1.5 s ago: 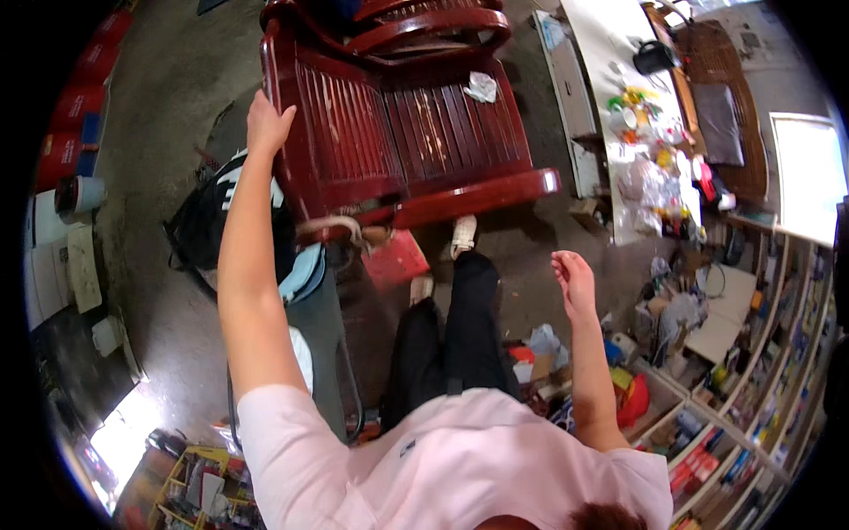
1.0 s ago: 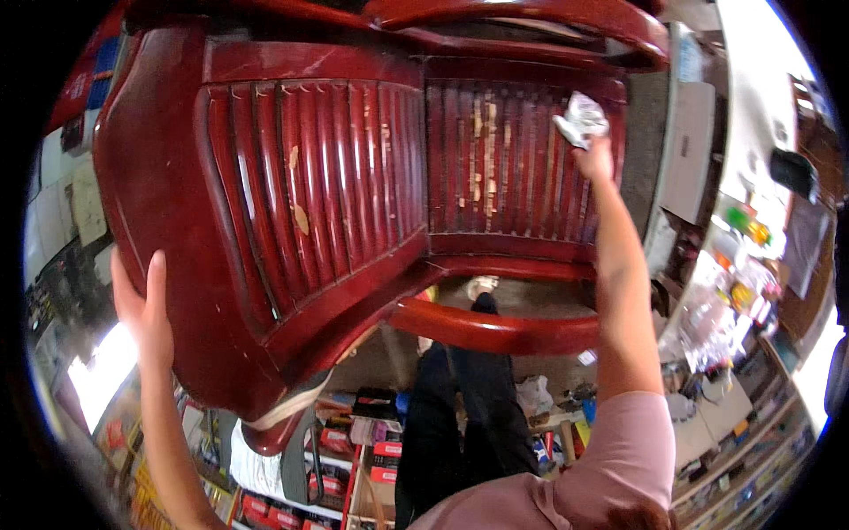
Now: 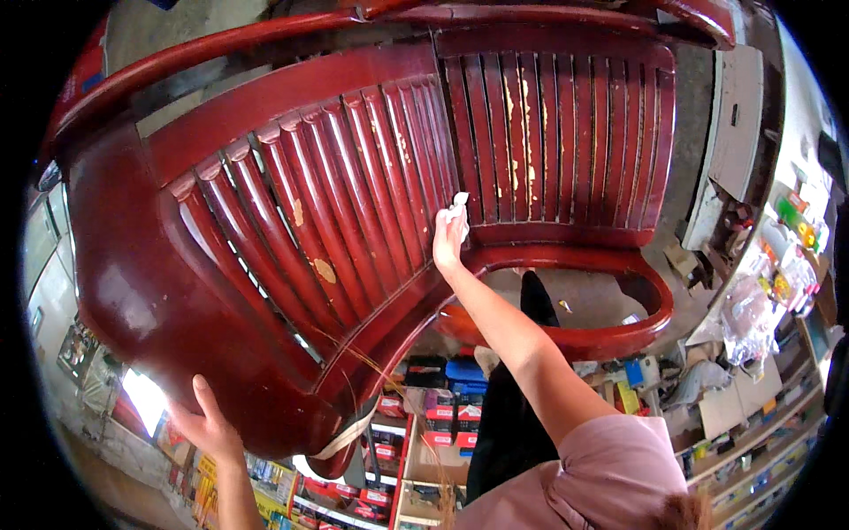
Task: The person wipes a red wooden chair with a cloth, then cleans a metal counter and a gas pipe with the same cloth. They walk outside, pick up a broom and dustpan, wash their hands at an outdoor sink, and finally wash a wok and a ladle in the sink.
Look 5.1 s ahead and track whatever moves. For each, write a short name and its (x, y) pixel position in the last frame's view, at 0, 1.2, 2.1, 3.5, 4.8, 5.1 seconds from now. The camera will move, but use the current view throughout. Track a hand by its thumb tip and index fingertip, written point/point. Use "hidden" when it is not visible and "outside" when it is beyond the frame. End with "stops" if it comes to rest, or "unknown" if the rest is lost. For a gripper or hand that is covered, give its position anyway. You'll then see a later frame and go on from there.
white cleaning cloth: (458, 215) (431, 63) (351, 77) (449, 247) (342, 352) (360, 316)
left hand: (193, 382)/(163, 364) (200, 392)/(165, 372) (198, 390)/(162, 373) (175, 358)/(160, 336) (186, 344)/(164, 322) (181, 342)/(160, 319)
right hand: (438, 210)/(460, 202) (419, 55)/(429, 43) (329, 97)/(339, 56) (442, 219)/(453, 224) (332, 367)/(340, 341) (382, 298)/(371, 298)

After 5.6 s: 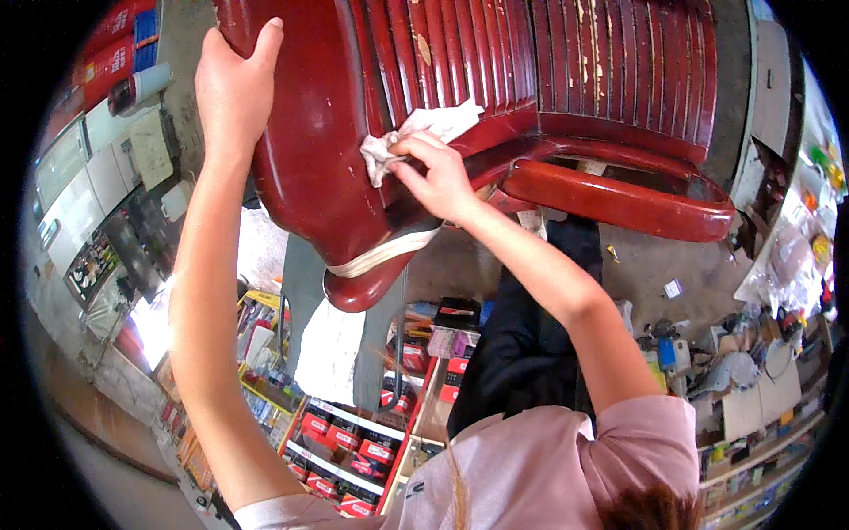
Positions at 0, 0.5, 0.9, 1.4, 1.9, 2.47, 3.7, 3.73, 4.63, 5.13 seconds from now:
white cleaning cloth: (417, 138) (392, 152) outside (384, 81) outside (403, 154) outside outside (399, 172) (392, 155)
right hand: (398, 167)/(398, 154) (368, 205)/(368, 146) outside (360, 128)/(366, 83) (321, 2)/outside (378, 211)/(374, 152) outside (341, 17)/outside (395, 182)/(393, 159) (395, 180)/(390, 157)

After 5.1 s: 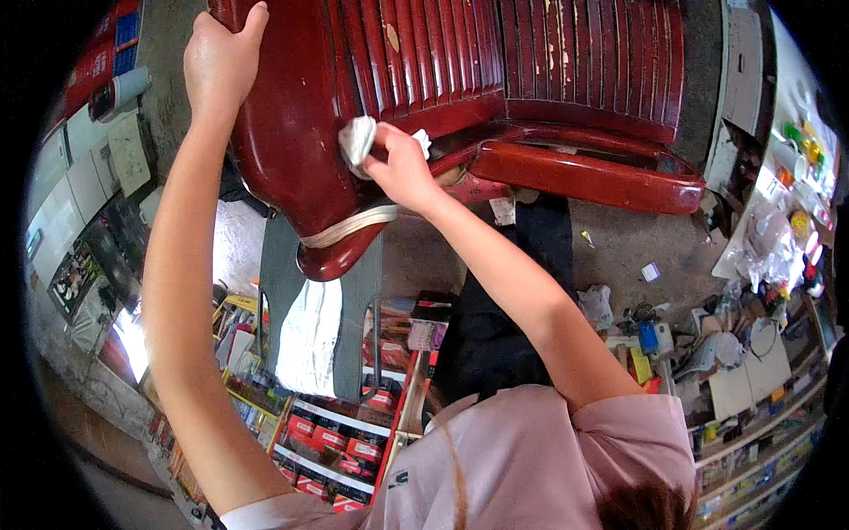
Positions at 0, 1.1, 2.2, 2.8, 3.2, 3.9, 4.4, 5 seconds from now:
white cleaning cloth: (362, 143) (515, 127) (513, 125) (453, 156) (544, 196) (426, 415) (356, 412) (261, 404)
left hand: (265, 12)/(222, 32) (253, 23)/(223, 31) (243, 32)/(221, 34) (251, 33)/(220, 41) outside/(233, 7) (419, 395)/(420, 383) (370, 415)/(369, 404) (282, 416)/(278, 407)
right hand: (365, 167)/(361, 146) (466, 143)/(482, 152) (487, 143)/(497, 147) (448, 176)/(454, 175) (563, 212)/(553, 206) (431, 417)/(429, 414) (345, 415)/(345, 413) (256, 405)/(246, 398)

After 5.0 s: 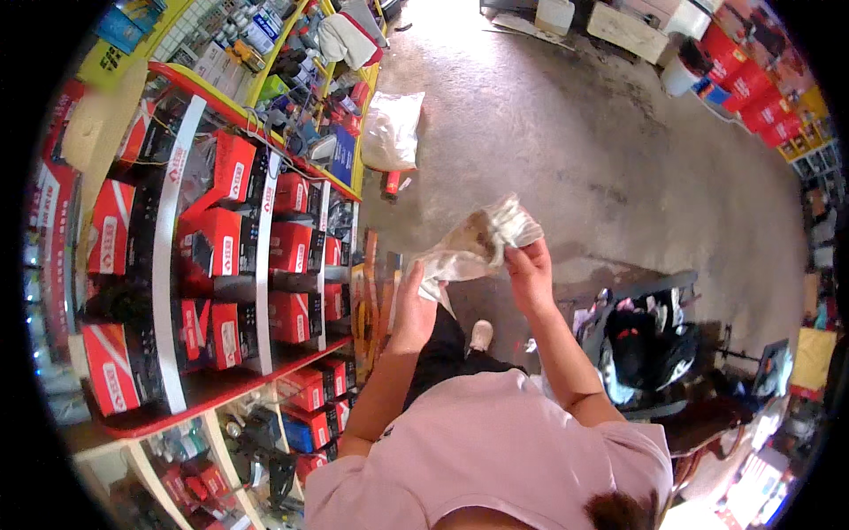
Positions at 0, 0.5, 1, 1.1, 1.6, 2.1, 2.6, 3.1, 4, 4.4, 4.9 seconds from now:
white cleaning cloth: (478, 245) (430, 82) (497, 3) outside outside outside outside outside outside stops
left hand: (414, 264)/(432, 255) (410, 82)/(430, 83) (500, 13)/outside outside outside outside outside outside stops
right hand: (505, 257)/(511, 221) (448, 100)/(438, 79) (514, 11)/(499, 6) outside outside outside outside outside outside outside outside

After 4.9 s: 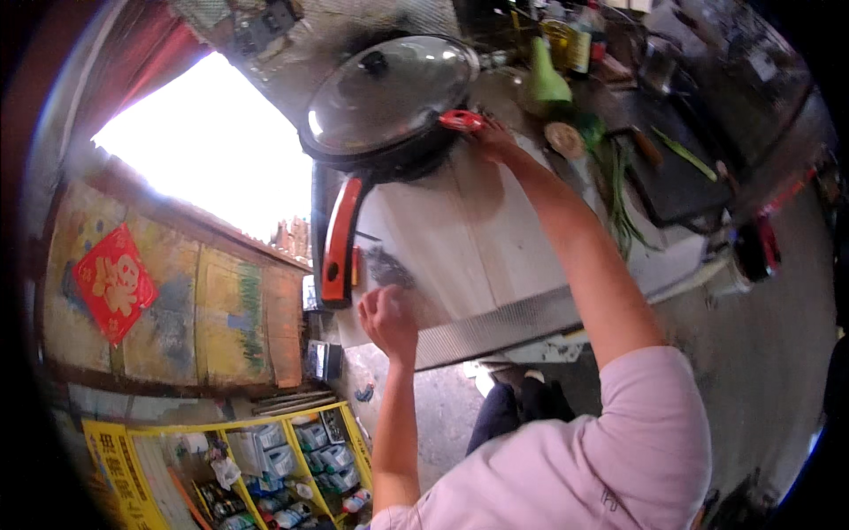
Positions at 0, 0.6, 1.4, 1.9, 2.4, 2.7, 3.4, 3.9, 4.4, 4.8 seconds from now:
white cleaning cloth: (465, 178) (464, 150) (485, 237) (525, 238) (445, 191) (421, 199) (358, 216) (348, 169) (356, 316) (506, 202)
steel wool scourer: (386, 269) (390, 267) (405, 253) (539, 196) stops
orange lighter: (356, 266) (356, 266) (356, 266) (356, 266) (356, 241) (375, 225) (300, 322) (336, 436) (321, 428) (331, 448)
small thin black blade: (369, 237) (369, 237) (369, 237) (369, 234) (369, 232) (383, 231) (357, 348) (345, 423) (336, 416) (347, 438)
left hand: (400, 294)/(397, 289) (403, 289)/(397, 284) (413, 260)/(409, 258) (488, 212)/(481, 189) (365, 246)/(358, 238) (374, 229)/(379, 222) (334, 309)/(330, 302) (352, 424)/(347, 422) (342, 415)/(337, 414) (344, 437)/(341, 436)
right hand: (466, 140)/(467, 124) (460, 173)/(457, 153) (479, 282)/(486, 239) (504, 269)/(518, 228) (417, 228)/(426, 189) (429, 221)/(426, 191) (365, 229)/(362, 204) (352, 193)/(350, 176) (374, 313)/(357, 309) (493, 225)/(496, 203)

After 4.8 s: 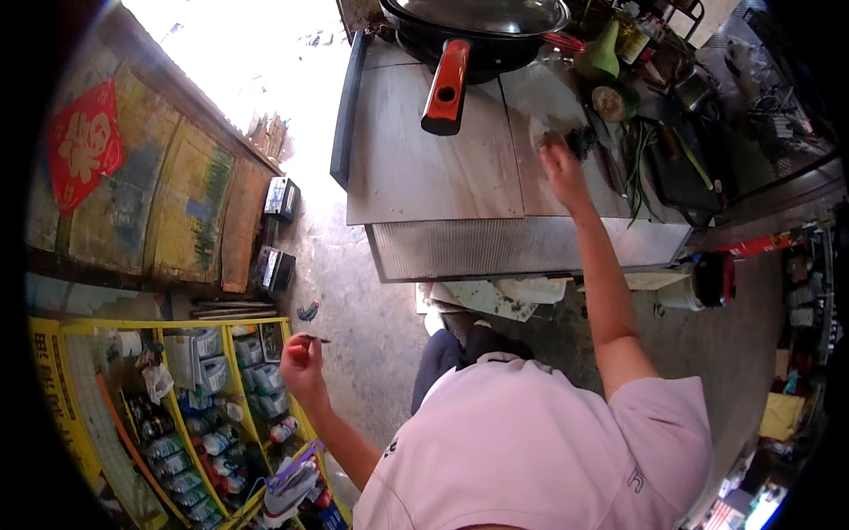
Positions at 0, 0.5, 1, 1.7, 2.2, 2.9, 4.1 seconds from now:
white cleaning cloth: (547, 135) (388, 176) (369, 196) (407, 187) (397, 195) (508, 153) (408, 72)
orange lighter: (299, 351) (300, 337) (295, 333) (282, 369) (280, 372) (300, 346) (307, 370)
small thin black blade: (320, 341) (322, 324) (318, 320) (305, 355) (300, 353) (318, 331) (318, 355)
left hand: (313, 340)/(308, 340) (321, 327)/(315, 325) (315, 321)/(307, 321) (298, 354)/(292, 354) (295, 355)/(288, 353) (316, 336)/(310, 336) (320, 358)/(315, 358)
right hand: (530, 150)/(535, 134) (393, 189)/(400, 155) (374, 206)/(365, 193) (402, 230)/(402, 199) (449, 143)/(434, 130) (505, 141)/(520, 119) (383, 96)/(396, 71)

